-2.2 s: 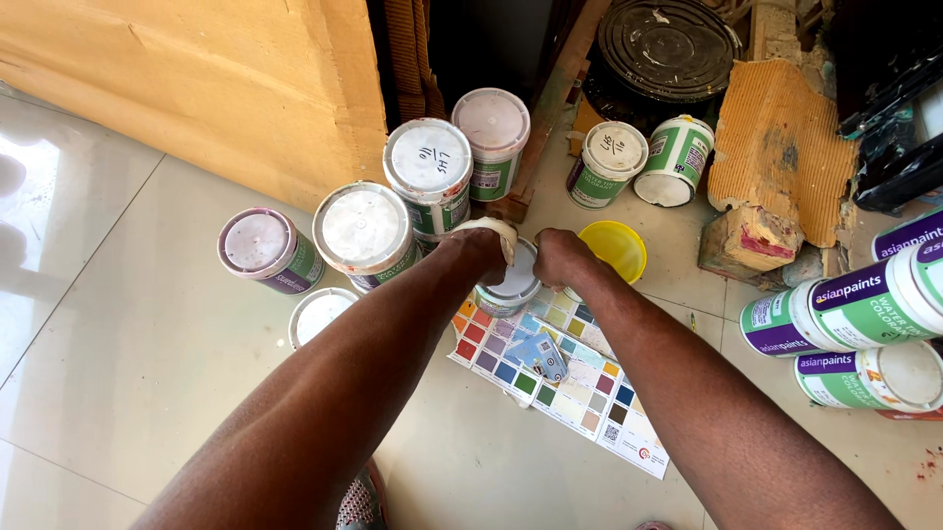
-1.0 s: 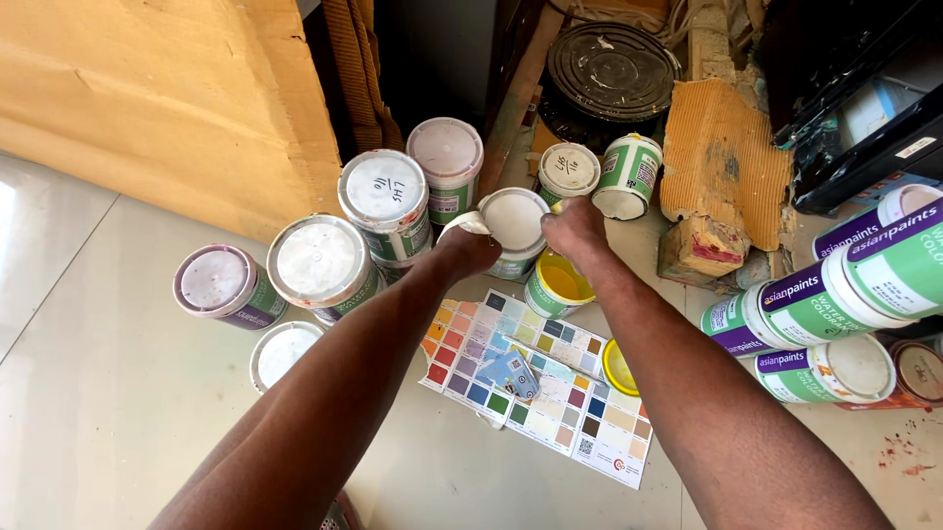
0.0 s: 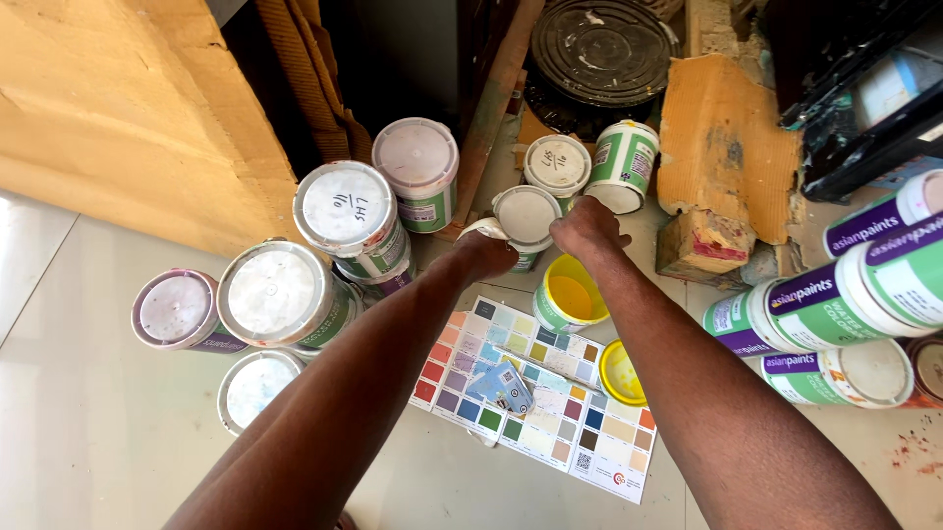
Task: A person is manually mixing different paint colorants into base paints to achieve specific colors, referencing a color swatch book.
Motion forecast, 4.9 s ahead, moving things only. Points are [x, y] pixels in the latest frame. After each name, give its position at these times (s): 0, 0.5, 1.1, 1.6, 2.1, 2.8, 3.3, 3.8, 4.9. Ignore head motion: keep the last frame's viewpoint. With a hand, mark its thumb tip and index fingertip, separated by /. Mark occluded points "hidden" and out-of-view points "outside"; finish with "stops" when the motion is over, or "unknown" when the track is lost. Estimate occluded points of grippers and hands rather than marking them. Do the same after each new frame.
green and white colorant tub with white lid: [526, 225] [554, 240] stops
green and white colorant tub with cream lid: [899, 277] [899, 277] [899, 277] [899, 277] [507, 228] [493, 265] [474, 307] [468, 338] [463, 352]
left hand: [518, 248]/[516, 257] [499, 241]/[491, 221] [483, 252]/[481, 235] [496, 273]/[476, 249] [503, 224]/[473, 208] [469, 244]/[457, 241] [459, 285]/[436, 285] [472, 318]/[447, 325] [455, 318]/[449, 306]
right hand: [559, 224]/[573, 213] [511, 221]/[521, 206] [485, 252]/[495, 244] [565, 217]/[575, 218] [545, 219]/[549, 225] [531, 242]/[537, 250] [502, 273]/[524, 264] [497, 291]/[511, 279] [484, 337]/[502, 337]

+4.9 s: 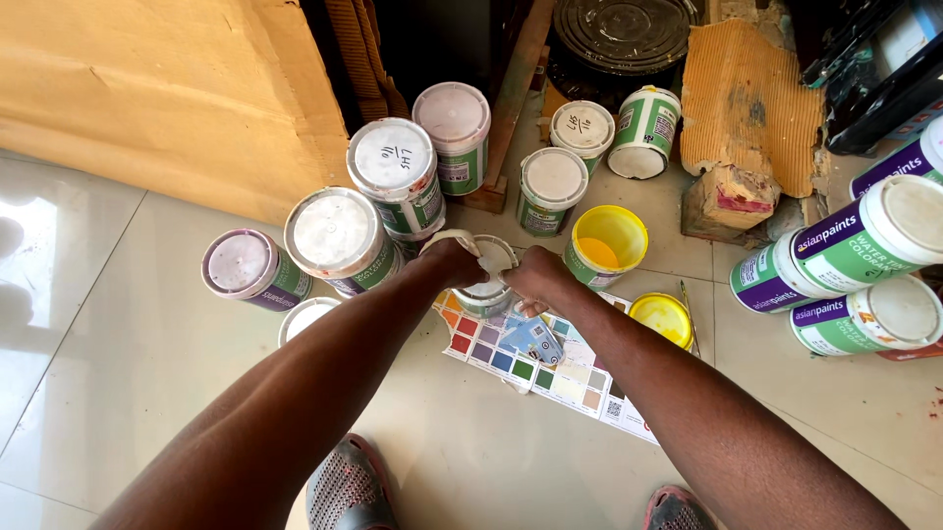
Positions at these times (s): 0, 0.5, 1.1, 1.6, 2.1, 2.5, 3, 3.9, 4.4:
green and white colorant tub with cream lid: [485, 275] [498, 284] [532, 261] stops
open tub of yellow paint: [606, 246] [606, 246] [606, 246] [606, 246] [606, 246] [606, 246] [606, 246] [616, 257] [620, 265]
thin metal stirring stick: [460, 384] [460, 384] [460, 384] [460, 384] [609, 337] [613, 284] [658, 223] [642, 221] [652, 234]
left hand: [476, 277]/[470, 269] [491, 279]/[486, 272] [543, 278]/[543, 279] [578, 339]/[569, 337] [571, 315]/[559, 314] [594, 224]/[588, 217] [591, 231]/[581, 222] [585, 258]/[590, 233] [599, 292]/[590, 237]
right hand: [502, 272]/[519, 278] [506, 275]/[524, 274] [540, 280]/[549, 273] [618, 335]/[619, 319] [616, 358]/[614, 347] [625, 259]/[632, 258] [695, 207]/[694, 204] [647, 219]/[648, 216] [645, 228]/[647, 224]

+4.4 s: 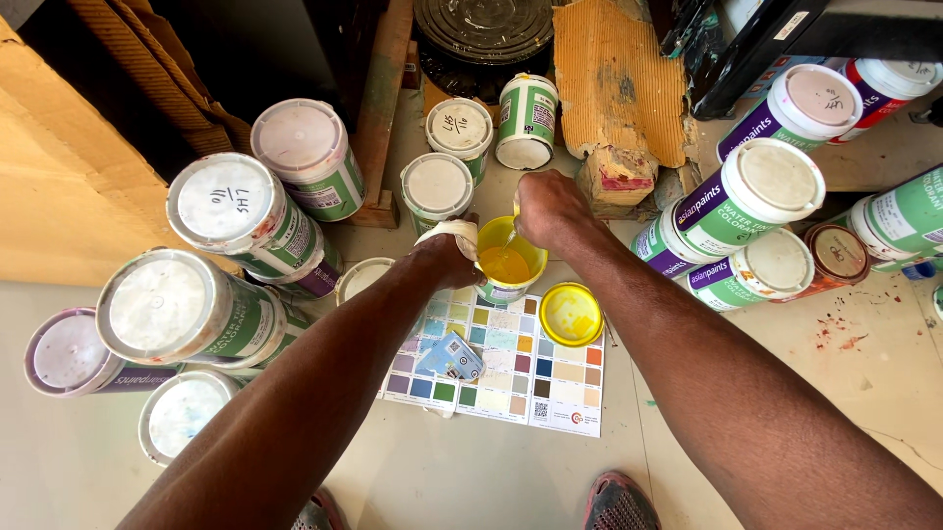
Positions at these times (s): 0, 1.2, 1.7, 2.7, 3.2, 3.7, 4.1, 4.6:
open tub of yellow paint: [508, 259] [509, 261] [508, 261] [510, 261] [512, 245] [479, 192] [443, 136] [433, 152]
thin metal stirring stick: [511, 236] [515, 251] [515, 246] [534, 258] [538, 246] [528, 168] [466, 151] [452, 165]
left hand: [493, 291]/[477, 234] [493, 301]/[473, 261] [488, 303]/[465, 273] [494, 286]/[481, 278] [479, 237]/[485, 239] [430, 177]/[440, 166] [414, 156]/[410, 142] [436, 209]/[396, 128]
right hand: [522, 219]/[524, 214] [531, 238]/[533, 232] [527, 228]/[528, 225] [518, 239]/[548, 209] [520, 197]/[553, 195] [493, 86]/[521, 129] [473, 89]/[487, 115] [463, 121]/[469, 135]

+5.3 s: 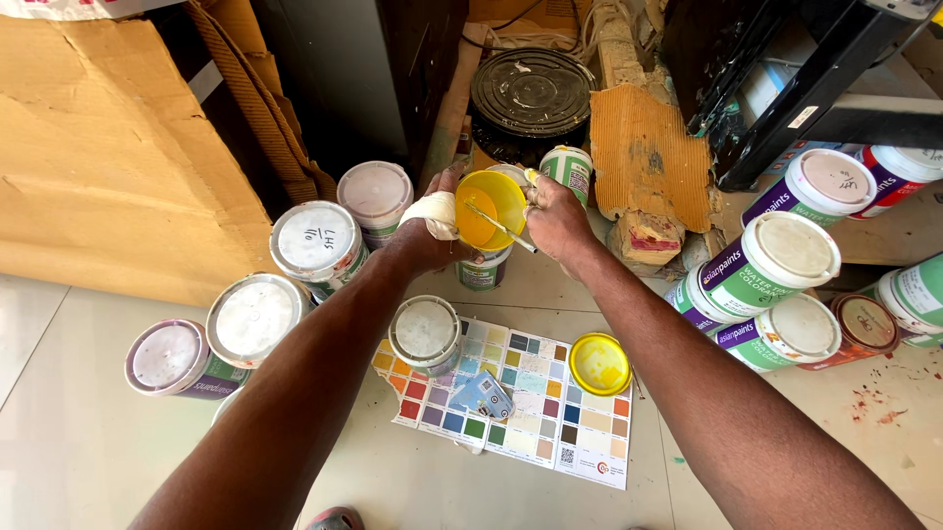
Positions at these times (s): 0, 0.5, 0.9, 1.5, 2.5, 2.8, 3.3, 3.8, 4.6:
thin metal stirring stick: [501, 228] [493, 224] [489, 211] [481, 220] [487, 223] [503, 195] [495, 203] [494, 220] [487, 218]
left hand: [480, 263]/[471, 168] [488, 262]/[481, 173] [491, 260]/[486, 174] [495, 264]/[490, 173] stops
right hand: [530, 212]/[532, 178] [501, 241]/[536, 224] [505, 222]/[508, 228] [490, 239]/[501, 240] [495, 238]/[504, 239] [510, 205]/[517, 205] [503, 215]/[509, 209] [502, 230]/[511, 228] [495, 231]/[507, 225]

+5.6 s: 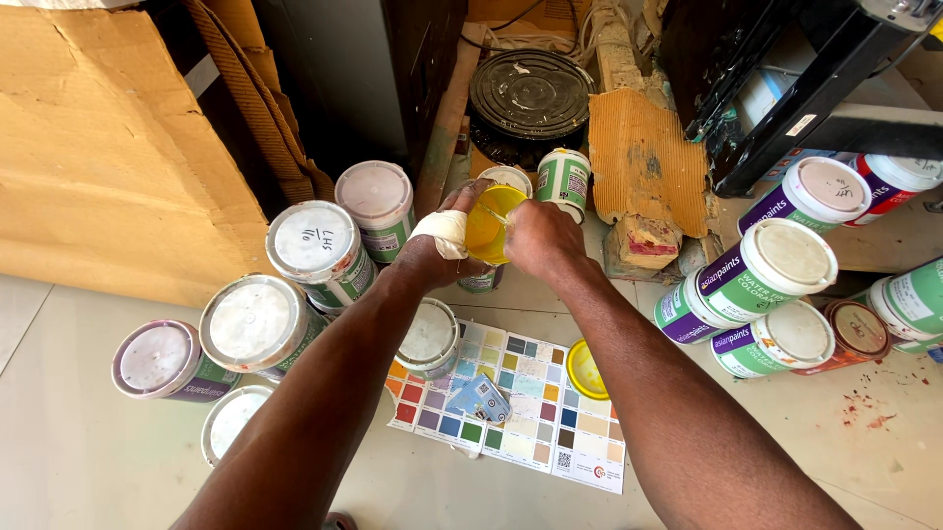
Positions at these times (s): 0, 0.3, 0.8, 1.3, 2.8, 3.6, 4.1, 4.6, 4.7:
thin metal stirring stick: [495, 215] [495, 221] [494, 228] [501, 238] [502, 246] [501, 251] [505, 239] [500, 247] [499, 249]
right hand: [506, 235]/[514, 228] [502, 245]/[517, 233] [502, 250]/[518, 237] [510, 248]/[524, 237] [509, 255]/[519, 248] [506, 260]/[516, 249] [511, 242]/[523, 236] stops

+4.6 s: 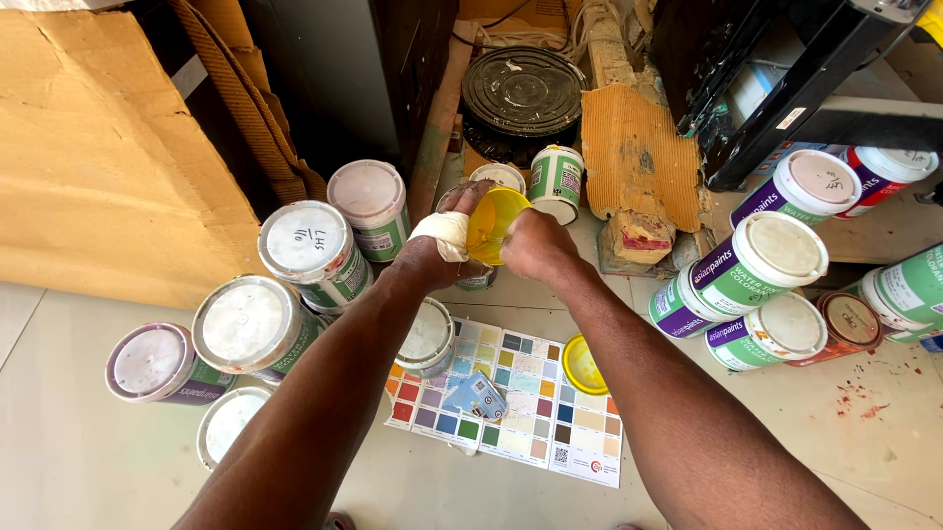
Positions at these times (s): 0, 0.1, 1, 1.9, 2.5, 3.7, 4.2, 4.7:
thin metal stirring stick: [492, 244] [491, 247] [500, 233] [502, 228] [493, 237] [492, 231] [488, 240] [484, 241]

